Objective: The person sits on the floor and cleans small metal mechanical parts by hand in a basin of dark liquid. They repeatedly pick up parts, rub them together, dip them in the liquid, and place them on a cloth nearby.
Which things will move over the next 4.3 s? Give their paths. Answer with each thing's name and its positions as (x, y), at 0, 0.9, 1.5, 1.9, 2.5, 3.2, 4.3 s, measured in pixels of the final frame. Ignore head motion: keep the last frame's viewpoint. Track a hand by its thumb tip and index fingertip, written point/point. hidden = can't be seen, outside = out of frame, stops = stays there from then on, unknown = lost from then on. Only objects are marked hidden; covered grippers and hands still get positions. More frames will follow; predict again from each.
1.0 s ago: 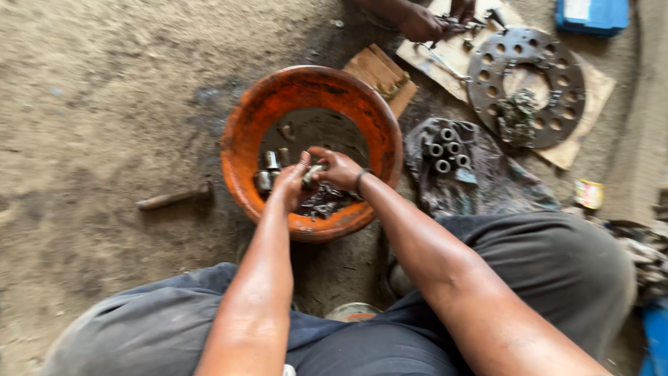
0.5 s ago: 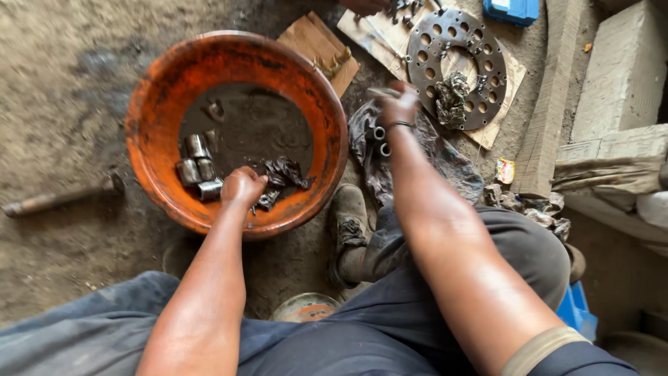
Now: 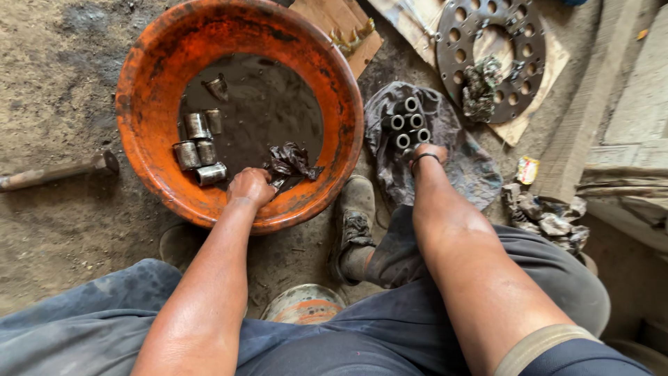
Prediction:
metal cylindrical sleeve: (410, 156) (437, 169) stops
metal cylindrical sleeve: (212, 173) (232, 170) (245, 168) (250, 171) (256, 150) (265, 122) (281, 123)
dark oily rag: (291, 161) (287, 180) (301, 176) (297, 178) (293, 145) (289, 129) (296, 124)
left hand: (270, 189)/(270, 176) (239, 180)/(234, 178) (260, 171)/(250, 162) (238, 153)/(247, 152) (290, 146)/(299, 143) (262, 119)/(275, 115) (268, 126)/(278, 122)
right hand: (427, 144)/(426, 148) (304, 170)/(301, 164) (315, 167)/(313, 161) (302, 167)/(300, 165) (292, 135)/(299, 128) (290, 117)/(291, 111) (294, 118)/(302, 119)

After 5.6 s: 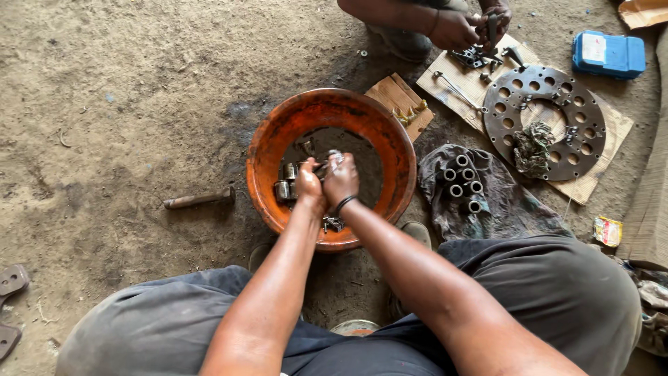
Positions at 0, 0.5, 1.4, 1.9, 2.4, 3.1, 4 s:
metal cylindrical sleeve: (320, 169) (313, 170) (320, 172) (305, 173) (309, 168) (317, 172) (321, 180)
dark oily rag: (333, 160) (329, 169) (333, 172) (344, 158) (320, 180) (328, 183) (328, 189)
left hand: (307, 157)/(317, 163) (296, 155)/(313, 160) (305, 162)/(316, 168) (297, 155)/(303, 162) (297, 155)/(306, 165) (310, 161)/(307, 160) (316, 167)/(322, 177)
right hand: (330, 157)/(337, 159) (330, 166)/(339, 168) (332, 165)/(342, 169) (352, 141)/(352, 142) (326, 180)/(326, 169) (329, 185)/(326, 175) (331, 184)/(335, 170)

